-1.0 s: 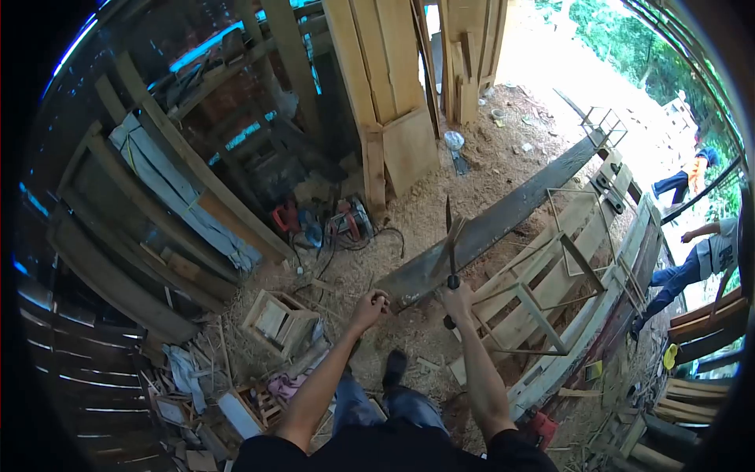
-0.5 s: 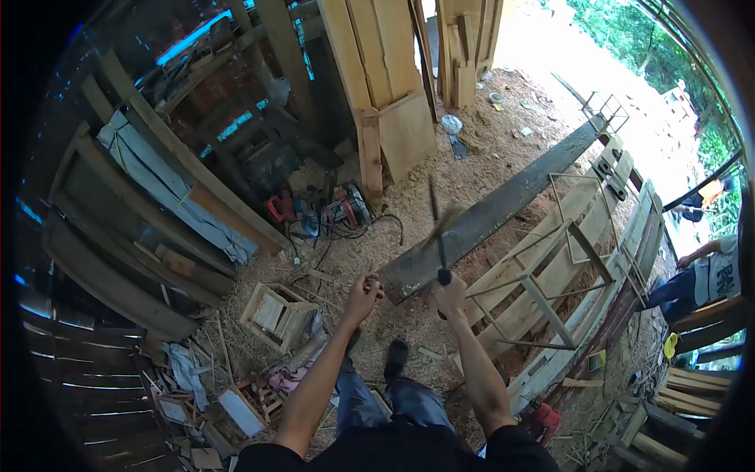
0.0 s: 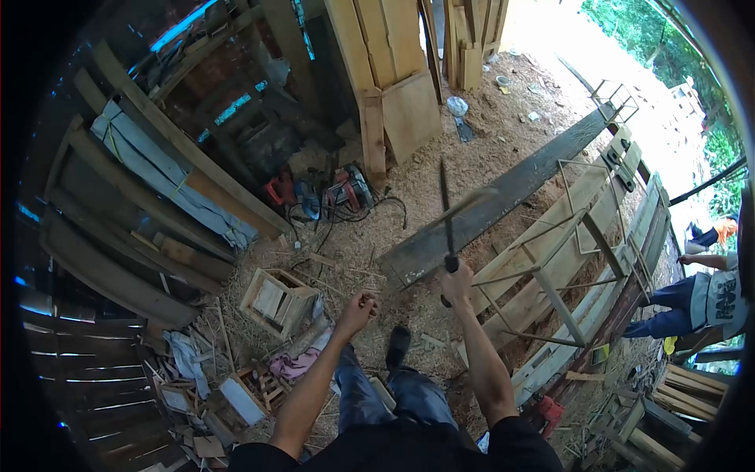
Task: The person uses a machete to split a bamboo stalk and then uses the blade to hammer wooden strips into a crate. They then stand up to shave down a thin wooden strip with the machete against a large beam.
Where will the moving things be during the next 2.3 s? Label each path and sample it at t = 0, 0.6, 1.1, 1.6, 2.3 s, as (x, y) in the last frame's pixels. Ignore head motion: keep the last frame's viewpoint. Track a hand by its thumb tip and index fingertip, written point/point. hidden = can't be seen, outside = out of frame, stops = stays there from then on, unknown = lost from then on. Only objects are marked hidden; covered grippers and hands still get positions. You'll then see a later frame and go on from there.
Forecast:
black-handled machete: (448, 230) (449, 220) (410, 274) (413, 270) (393, 244)
split bamboo strip: (462, 206) (480, 228) (385, 223) (392, 225) (369, 247)
left hand: (371, 295)/(374, 294) (376, 279)/(375, 271) (402, 236)/(376, 217) (397, 223)/(394, 223) (378, 258)/(372, 256)
right hand: (444, 261)/(447, 258) (433, 260)/(438, 256) (416, 296)/(422, 292) (425, 302)/(430, 302) (385, 272)/(387, 273)

